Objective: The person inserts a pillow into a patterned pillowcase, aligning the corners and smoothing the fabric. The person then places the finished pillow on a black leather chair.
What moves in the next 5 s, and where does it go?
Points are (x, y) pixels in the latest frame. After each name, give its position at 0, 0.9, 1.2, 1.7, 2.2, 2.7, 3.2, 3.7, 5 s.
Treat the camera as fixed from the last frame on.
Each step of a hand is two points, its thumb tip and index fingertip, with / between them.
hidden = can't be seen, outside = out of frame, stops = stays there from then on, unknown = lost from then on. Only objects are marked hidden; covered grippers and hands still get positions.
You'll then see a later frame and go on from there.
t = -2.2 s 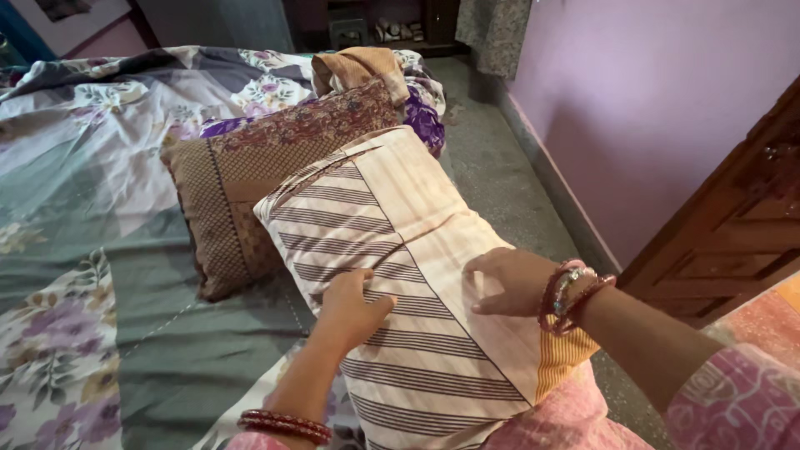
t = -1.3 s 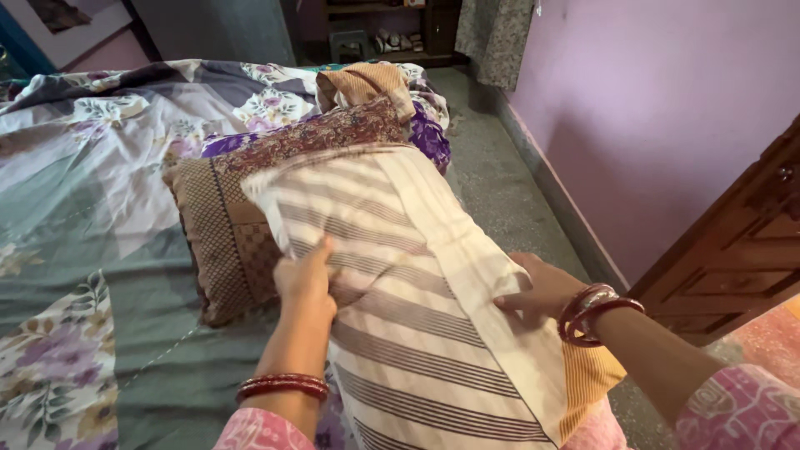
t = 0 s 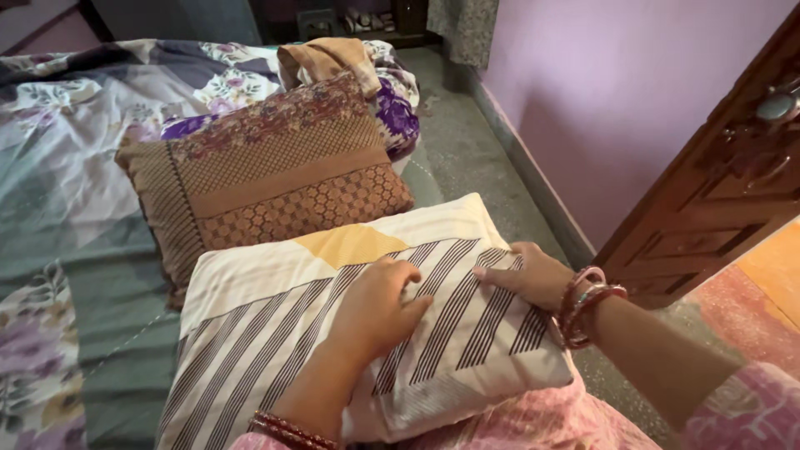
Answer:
cream striped pillowcase: (362, 328) (136, 72) (292, 82) (388, 327) (394, 323) (389, 315) (375, 304) (365, 307) (366, 315)
brown patterned pillow with navy edge: hidden hidden hidden (487, 316) (500, 317) (506, 299) (475, 292) (465, 296) (492, 310)
left hand: (427, 301)/(413, 281) (362, 151)/(255, 73) (436, 166)/(386, 72) (489, 316)/(486, 231) (510, 244)/(502, 193) (476, 210)/(477, 212) (434, 211)/(442, 210) (462, 180)/(445, 157) (478, 222)/(484, 217)
right hand: (479, 274)/(509, 256) outside (422, 127)/(410, 63) (492, 291)/(478, 294) (532, 310)/(541, 310) (556, 299)/(562, 294) (534, 224)/(529, 213) (507, 193)/(479, 211) (488, 383)/(484, 298)

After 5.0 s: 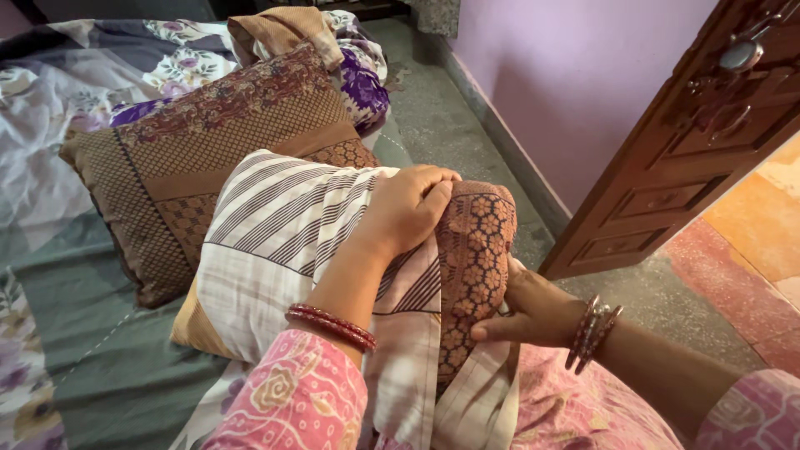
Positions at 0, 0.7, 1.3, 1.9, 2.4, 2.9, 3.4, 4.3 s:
cream striped pillowcase: (344, 288) (334, 277) (332, 243) (341, 222) (339, 222) (340, 215) (334, 195) (318, 216)
brown patterned pillow with navy edge: (469, 269) (455, 233) (400, 160) (418, 143) (388, 103) (368, 101) (350, 70) (364, 115)
left hand: (447, 181)/(454, 177) (489, 233)/(421, 153) (385, 88)/(359, 59) (422, 98)/(398, 61) (442, 170)/(439, 144) (421, 138)/(392, 140) (403, 100)/(361, 123) (388, 91)/(362, 122)
right hand: (471, 340)/(461, 260) (450, 303)/(440, 264) (434, 281)/(427, 208) (444, 280)/(456, 181) (441, 253)/(445, 159) (422, 233)/(427, 160) (405, 261)/(436, 180) (438, 279)/(445, 265)

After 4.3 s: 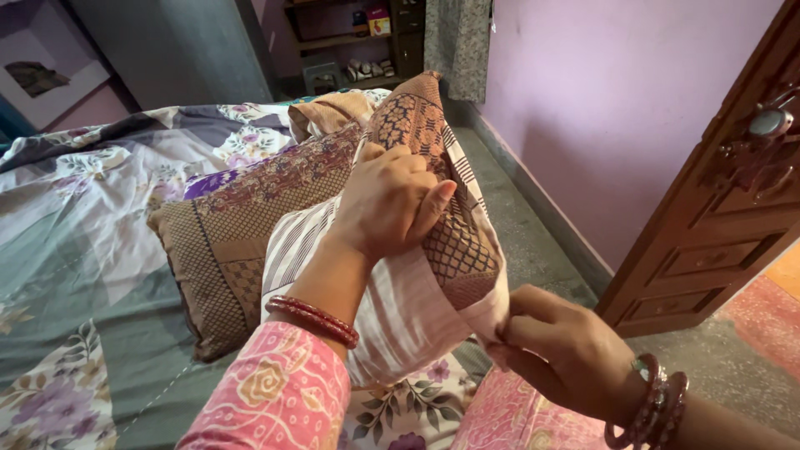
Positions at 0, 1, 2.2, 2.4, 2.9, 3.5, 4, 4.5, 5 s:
cream striped pillowcase: (381, 288) (372, 289) (345, 247) (354, 232) (405, 239) (388, 270) (416, 283) (401, 277) (379, 300)
brown patterned pillow with navy edge: (425, 200) (425, 207) (470, 159) (470, 91) (417, 80) (360, 85) (411, 131) (389, 137) (376, 137)
left hand: (449, 182)/(422, 204) (438, 178)/(419, 197) (412, 263)/(408, 196) (354, 181)/(363, 117) (338, 133)/(324, 76) (329, 157)/(313, 136) (403, 212)/(374, 232) (345, 224)/(321, 211) (358, 131)/(320, 134)
right hand: (492, 354)/(499, 340) (475, 344)/(481, 333) (489, 141)/(484, 159) (478, 39)/(472, 71) (407, 32)/(411, 59) (325, 118)/(335, 47) (367, 115)/(391, 93) (398, 160)/(408, 103) (379, 223)/(393, 156)

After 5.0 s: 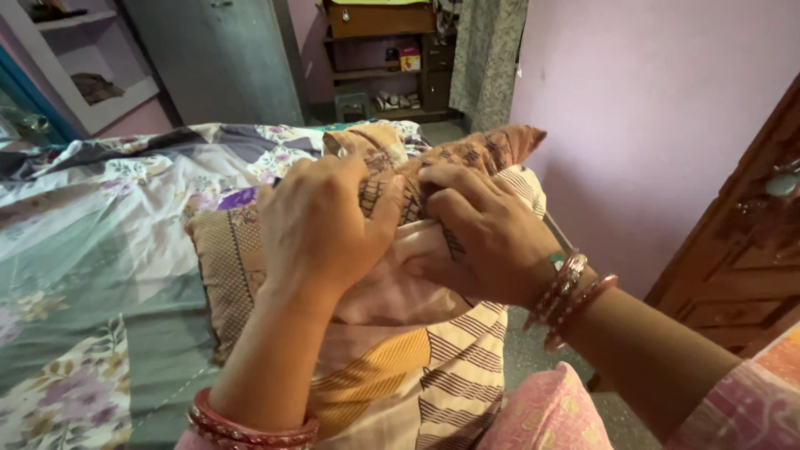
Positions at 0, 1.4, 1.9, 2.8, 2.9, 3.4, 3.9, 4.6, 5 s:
cream striped pillowcase: (406, 344) (374, 357) (376, 358) (379, 386) (380, 386) (384, 381) (385, 399) (397, 405) (390, 408)
brown patterned pillow with navy edge: (412, 188) (322, 229) (321, 233) (326, 256) (328, 250) (328, 248) (373, 264) (410, 262) (392, 268)
left hand: (397, 182)/(361, 181) (471, 202)/(406, 135) (454, 193)/(411, 186) (465, 211)/(429, 201) (470, 213)/(434, 198) (429, 227)/(418, 205) (313, 321)/(223, 267) (295, 289)/(311, 295) (255, 319)/(278, 305)
right hand: (410, 268)/(427, 206) (460, 272)/(459, 255) (478, 263)/(479, 218) (477, 284)/(464, 251) (474, 286)/(473, 236) (433, 259)/(430, 141) (416, 290)/(430, 214) (491, 253)/(515, 225) (463, 287)/(478, 218)

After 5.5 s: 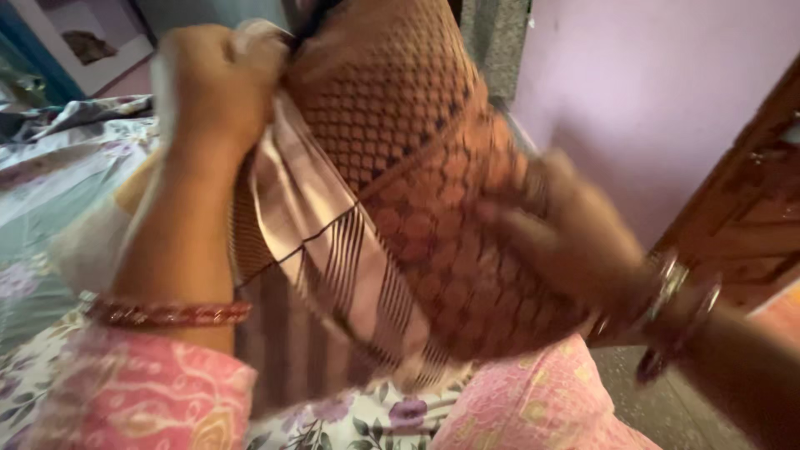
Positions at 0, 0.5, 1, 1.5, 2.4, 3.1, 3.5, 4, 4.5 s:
cream striped pillowcase: (281, 275) (392, 374) (387, 384) (390, 378) (369, 378) (372, 369) (374, 367) (357, 375) (355, 374)
brown patterned pillow with navy edge: (425, 219) (567, 364) (545, 358) (535, 324) (518, 335) (550, 362) (547, 362) (535, 378) (517, 359)
left hand: (271, 41)/(247, 79) (519, 297)/(498, 266) (558, 444)/(516, 378) (536, 429)/(517, 374) (479, 425)/(465, 408) (492, 375)/(472, 341) (494, 333)/(466, 306) (465, 261)/(471, 239) (409, 261)/(423, 244)
right hand: (480, 210)/(507, 193) (588, 312)/(600, 304) outside/(520, 365) (552, 351)/(565, 340) (550, 316)/(547, 311) (509, 305)/(532, 286) (510, 311)/(571, 286) (524, 330)/(544, 315) (537, 340)/(548, 323)

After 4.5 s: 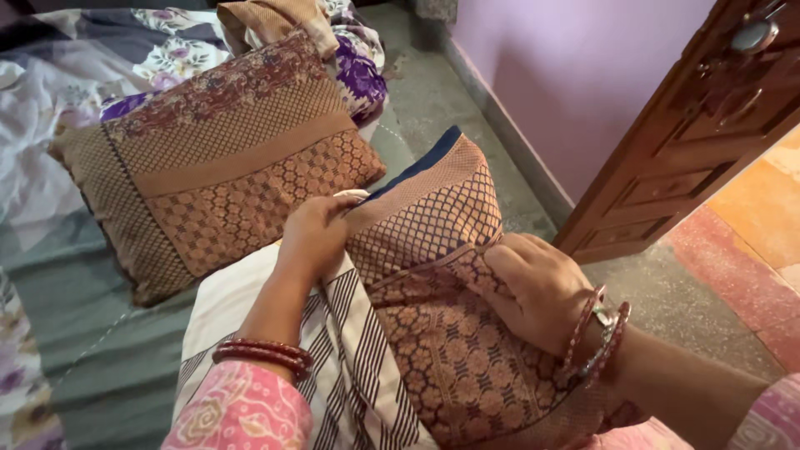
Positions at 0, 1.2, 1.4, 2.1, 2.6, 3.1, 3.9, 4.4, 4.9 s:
cream striped pillowcase: (294, 350) (291, 356) (287, 361) (86, 185) (274, 374) (272, 376) (276, 363) (283, 348) (265, 336)
brown patterned pillow with navy edge: (462, 312) (466, 336) (461, 337) (425, 127) (503, 354) (488, 347) (481, 338) (490, 329) (437, 285)
left hand: (341, 220)/(357, 198) (330, 214)/(324, 220) (320, 225)/(321, 222) (314, 75)/(277, 99) (406, 360)/(373, 344) (384, 312)/(373, 283) (351, 274)/(349, 272) (387, 268)/(375, 250) (355, 196)/(343, 195)
right hand: (482, 290)/(492, 272) (411, 285)/(441, 229) (410, 293)/(428, 223) (450, 121)/(479, 70) (451, 359)/(428, 306) (452, 359)/(441, 273) (447, 312)/(465, 264) (457, 246)/(506, 224) (425, 221)/(432, 175)

